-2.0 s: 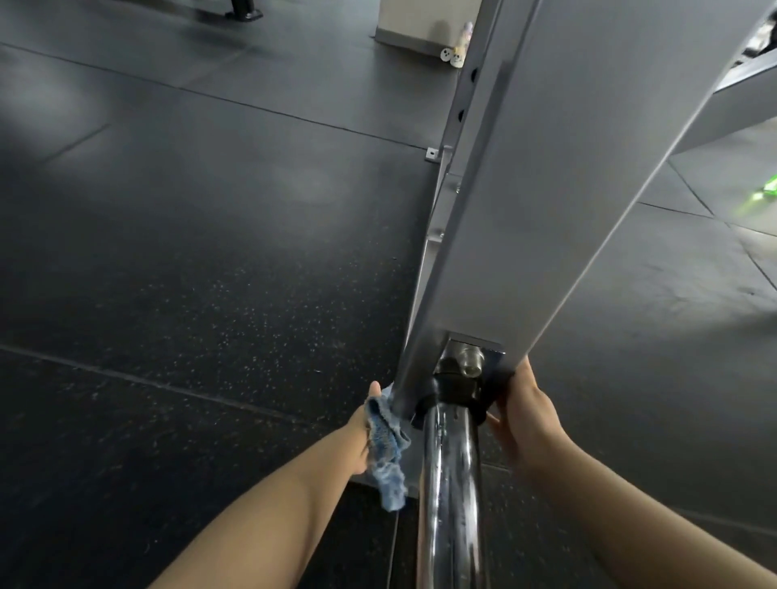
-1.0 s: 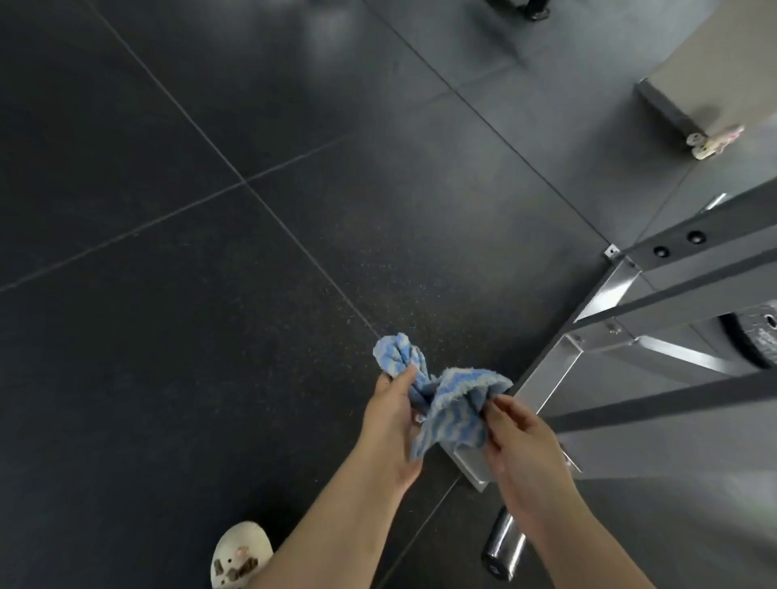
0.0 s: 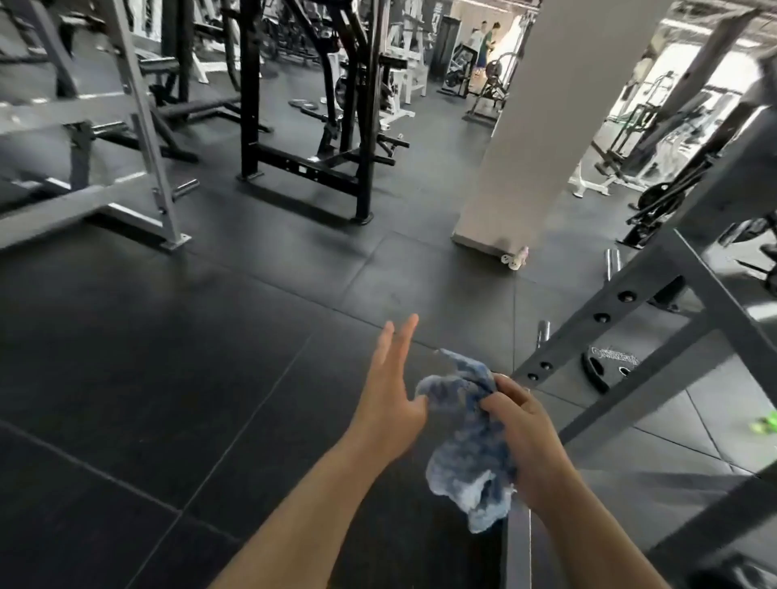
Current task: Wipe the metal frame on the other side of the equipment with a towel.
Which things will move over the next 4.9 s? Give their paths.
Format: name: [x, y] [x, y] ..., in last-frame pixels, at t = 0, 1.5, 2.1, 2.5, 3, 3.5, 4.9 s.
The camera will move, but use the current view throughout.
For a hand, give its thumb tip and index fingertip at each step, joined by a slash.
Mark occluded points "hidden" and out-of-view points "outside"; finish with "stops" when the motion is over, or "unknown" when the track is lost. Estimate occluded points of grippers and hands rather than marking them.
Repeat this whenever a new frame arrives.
blue patterned towel: [471, 443] outside outside outside outside outside outside
left hand: [427, 388]/[420, 310] outside outside outside outside outside outside
right hand: [474, 399]/[460, 384] outside outside outside outside outside outside

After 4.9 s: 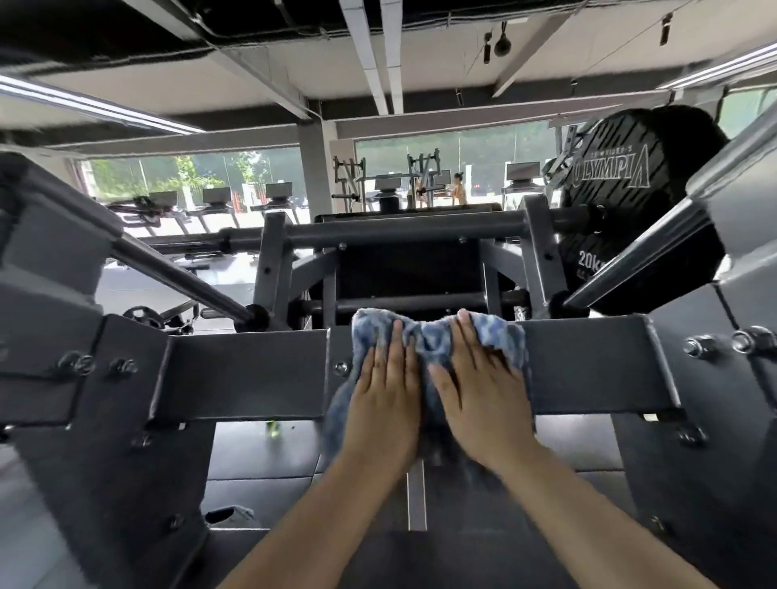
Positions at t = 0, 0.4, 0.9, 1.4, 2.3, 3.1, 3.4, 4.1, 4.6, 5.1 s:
blue patterned towel: [431, 376] [419, 383] [395, 383] [333, 369] [266, 388] [269, 375] [277, 388] [133, 351] outside [79, 301]
left hand: [413, 395]/[404, 337] [421, 426]/[397, 357] [399, 430]/[358, 383] [343, 394]/[310, 318] [285, 415]/[219, 320] [231, 356]/[203, 325] [261, 431]/[232, 397] [148, 450]/[70, 369] outside [3, 246]/outside
right hand: [433, 351]/[455, 327] [417, 401]/[416, 382] [358, 388]/[379, 361] [310, 379]/[328, 328] [244, 320]/[267, 301] [211, 312]/[240, 323] [230, 377]/[253, 345] [194, 326]/[162, 345] outside outside/[90, 184]

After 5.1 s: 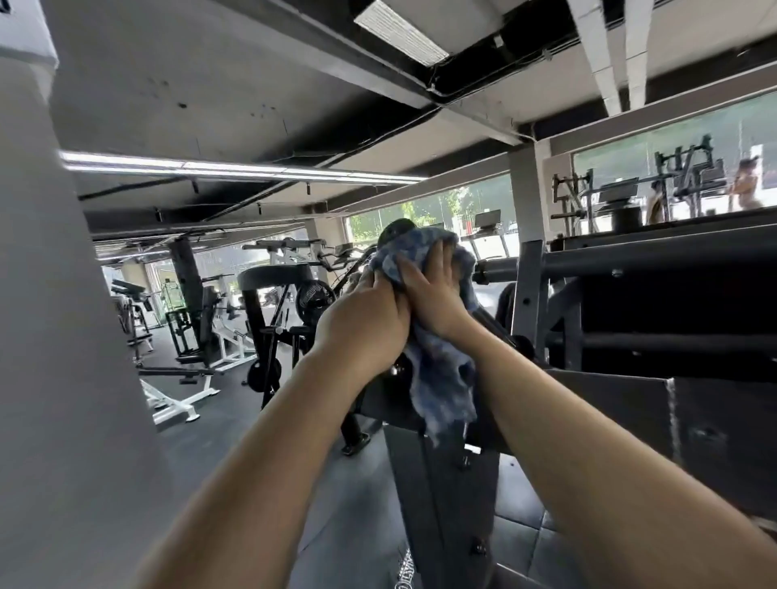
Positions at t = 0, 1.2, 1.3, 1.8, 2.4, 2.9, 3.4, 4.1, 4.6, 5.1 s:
blue patterned towel: [431, 328] [416, 443] [417, 422] [439, 473] [451, 493] [524, 587] [564, 518] [680, 532] [616, 492] [676, 515]
left hand: [401, 286]/[384, 254] [401, 452]/[318, 411] [405, 410]/[314, 407] [419, 472]/[412, 456] [461, 518]/[389, 486] outside/[485, 532] [521, 487]/[548, 487] [603, 471]/[599, 468] [524, 450]/[553, 458] [623, 500]/[653, 432]
right hand: [393, 256]/[434, 233] [429, 411]/[434, 362] [425, 367]/[447, 319] [422, 447]/[447, 406] [451, 485]/[455, 432] [542, 568]/[529, 554] [601, 503]/[596, 487] [669, 556]/[665, 528] [650, 480]/[654, 480] [673, 448]/[636, 454]

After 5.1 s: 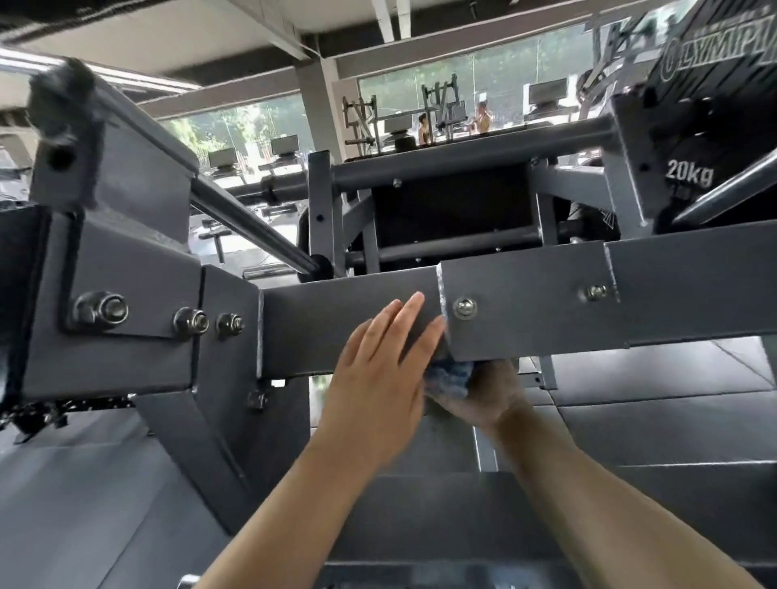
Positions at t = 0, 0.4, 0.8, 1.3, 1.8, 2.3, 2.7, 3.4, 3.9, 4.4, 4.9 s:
blue patterned towel: [449, 378] [504, 380] [559, 366] [688, 374] [728, 360] [760, 357] outside outside outside outside outside
left hand: [412, 382]/[429, 314] [456, 377]/[473, 313] [501, 380]/[520, 323] [598, 379]/[627, 322] [655, 347]/[675, 294] [699, 361]/[732, 306] outside outside outside outside outside
right hand: [444, 325]/[420, 339] [509, 365]/[485, 354] [568, 339]/[583, 334] [726, 357]/[758, 376] [743, 334]/[770, 343] outside outside unknown

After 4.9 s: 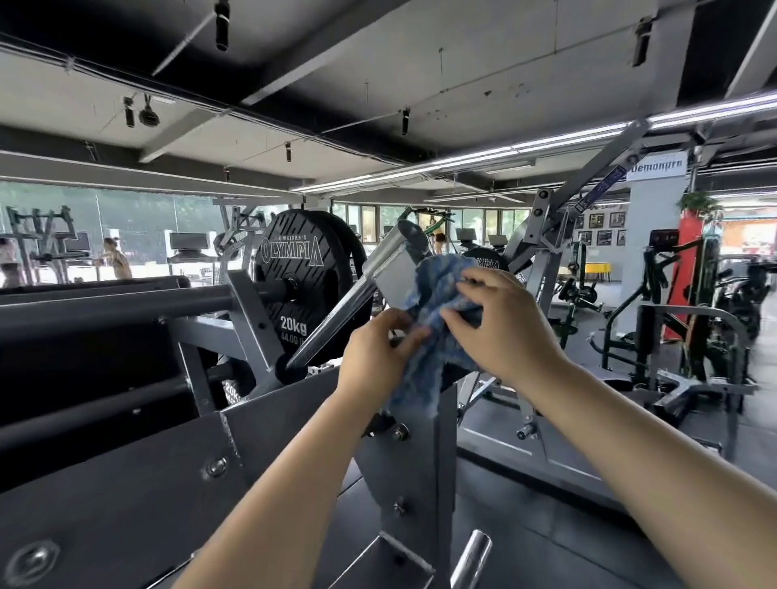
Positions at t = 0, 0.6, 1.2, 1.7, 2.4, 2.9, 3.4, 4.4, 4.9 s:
blue patterned towel: [435, 325] [454, 343] [416, 310] [413, 367] [411, 407] [392, 382] [419, 483] [431, 529] [389, 496]
left hand: [427, 328]/[411, 323] [393, 274]/[397, 261] [427, 295]/[392, 262] [408, 371]/[420, 372] [402, 426]/[415, 417] [400, 411]/[411, 408] [409, 506]/[428, 489] [430, 560]/[429, 540] [390, 504]/[402, 496]
right hand: [448, 307]/[456, 277] [473, 271]/[473, 264] [424, 289]/[426, 253] [435, 354]/[432, 345] [451, 436]/[435, 408] [426, 431]/[417, 400] [453, 514]/[442, 481] [437, 576]/[425, 588] [403, 545]/[396, 508]

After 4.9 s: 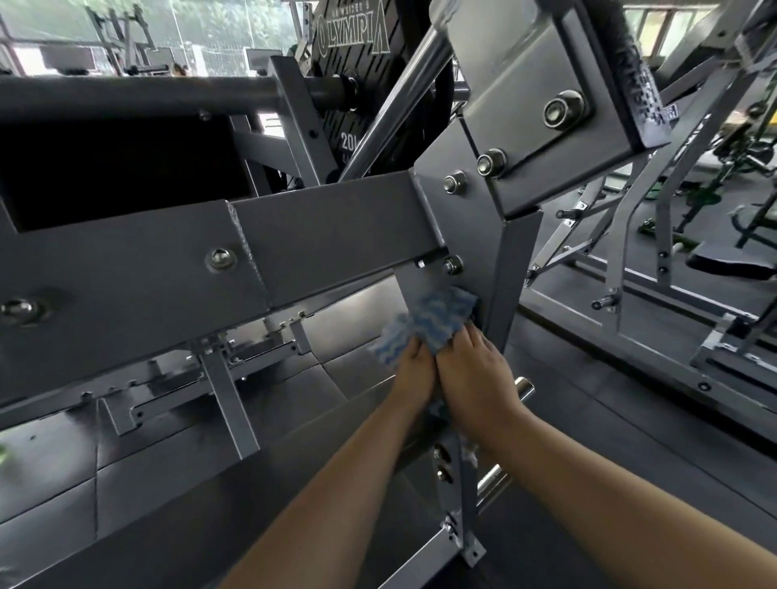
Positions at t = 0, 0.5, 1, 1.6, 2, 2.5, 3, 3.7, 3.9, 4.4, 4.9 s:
blue patterned towel: [430, 328] [419, 314] [455, 356] [395, 379] [402, 411] [283, 463] [362, 450] [139, 574] outside outside outside
left hand: [428, 335]/[443, 331] [416, 315]/[415, 300] [456, 370]/[473, 365] [370, 380]/[316, 347] [382, 395]/[355, 378] [245, 473]/[218, 454] [365, 460]/[322, 419] outside/[54, 551] outside outside outside
right hand: [437, 374]/[436, 340] [414, 333]/[406, 283] [479, 417]/[475, 366] [418, 421]/[427, 382] [394, 406]/[403, 393] [264, 461]/[277, 433] [376, 451]/[384, 444] [92, 580]/[108, 512] outside outside outside

